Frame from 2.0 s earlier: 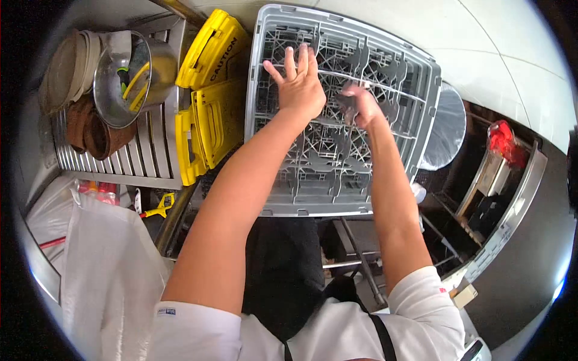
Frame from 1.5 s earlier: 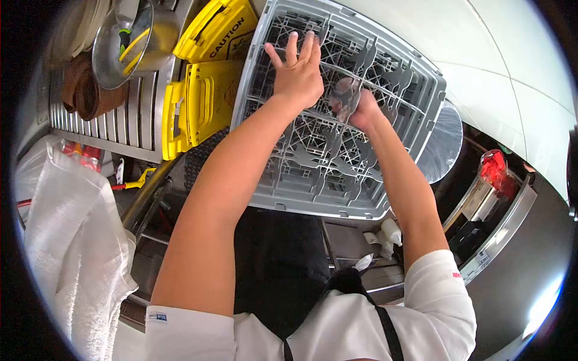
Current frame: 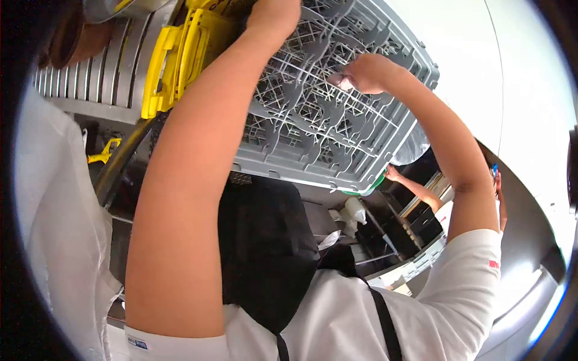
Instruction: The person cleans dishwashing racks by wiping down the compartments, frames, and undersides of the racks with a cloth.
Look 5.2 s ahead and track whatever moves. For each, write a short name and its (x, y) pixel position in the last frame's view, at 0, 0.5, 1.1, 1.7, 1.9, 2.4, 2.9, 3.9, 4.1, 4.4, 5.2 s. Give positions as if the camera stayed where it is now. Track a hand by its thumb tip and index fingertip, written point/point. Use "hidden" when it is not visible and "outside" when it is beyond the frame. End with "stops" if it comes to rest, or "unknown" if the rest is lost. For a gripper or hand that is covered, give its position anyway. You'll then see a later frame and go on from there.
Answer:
small pale pink cloth: (341, 81) (336, 69) (342, 63) (368, 40) (354, 37) (353, 38) (355, 27) (362, 31) (362, 34) (358, 38) (345, 33)
left hand: outside (284, 4)/outside (283, 6)/outside outside outside outside outside (309, 67)/(295, 33) (286, 15)/outside (282, 9)/outside (282, 5)/outside
right hand: (357, 78)/(353, 77) (340, 73)/(348, 75) (340, 71)/(347, 74) (378, 43)/(372, 34) (357, 41)/(358, 38) (363, 42)/(366, 41) (356, 29)/(366, 31) (369, 33)/(372, 29) (362, 40)/(365, 35) (358, 46)/(365, 40) (336, 32)/(338, 32)

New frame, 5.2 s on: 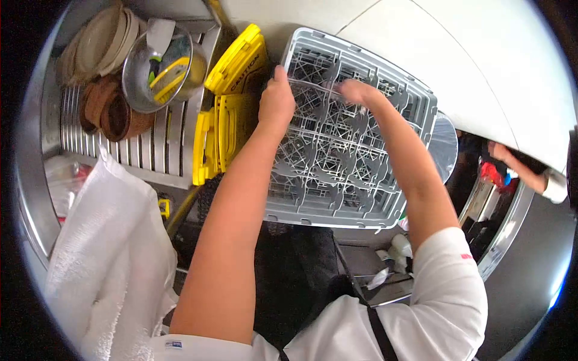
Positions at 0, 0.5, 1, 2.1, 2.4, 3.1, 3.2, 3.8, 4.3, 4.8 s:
small pale pink cloth: (343, 89) (345, 117) (342, 100) (332, 63) (337, 66) (398, 92) (375, 108) (334, 95) (329, 102) (340, 121)
left hand: (282, 86)/(278, 72) (294, 81)/(281, 77) (289, 88)/(281, 71) (289, 87)/(282, 72) (290, 86)/(282, 70) (286, 86)/(277, 67) (286, 87)/(277, 68) (288, 86)/(281, 70) (287, 84)/(281, 68) (283, 84)/(278, 68)
right hand: (335, 91)/(338, 90) (359, 109)/(352, 109) (357, 110)/(352, 99) (330, 69)/(328, 64) (334, 73)/(328, 78) (398, 98)/(385, 100) (380, 106)/(366, 113) (330, 104)/(324, 103) (333, 112)/(332, 103) (344, 131)/(330, 126)

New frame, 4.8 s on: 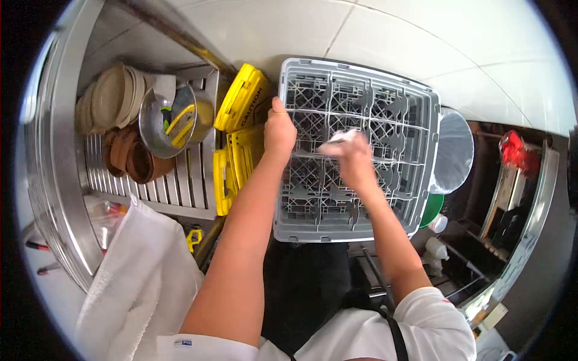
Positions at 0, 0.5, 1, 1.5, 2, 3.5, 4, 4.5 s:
small pale pink cloth: (338, 142) (322, 133) (327, 134) (311, 132) (315, 144) (306, 110) (305, 101) (296, 100)
right hand: (343, 150)/(329, 148) (322, 114)/(313, 121) (327, 116)/(317, 124) (317, 137)/(314, 137) (324, 144)/(325, 141) (319, 115)/(318, 110) (311, 115)/(308, 106) (296, 111)/(307, 112)

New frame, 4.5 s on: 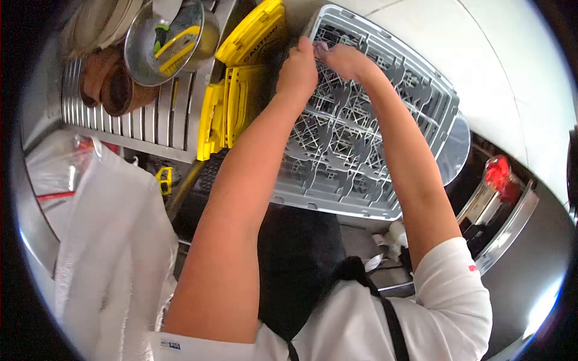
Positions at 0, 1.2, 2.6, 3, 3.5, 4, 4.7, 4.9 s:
small pale pink cloth: (322, 50) (327, 67) (314, 73) (327, 71) (315, 88) (303, 114) (287, 117) (294, 99)
left hand: (307, 61)/(302, 48) (314, 47)/(312, 37) (327, 28)/(324, 26) stops
right hand: (319, 61)/(329, 67) (345, 76)/(344, 69) (301, 78)/(299, 70) (312, 82)/(304, 73) (320, 88)/(314, 86) (284, 125)/(281, 116) (282, 133)/(286, 112) (282, 115)/(289, 96)

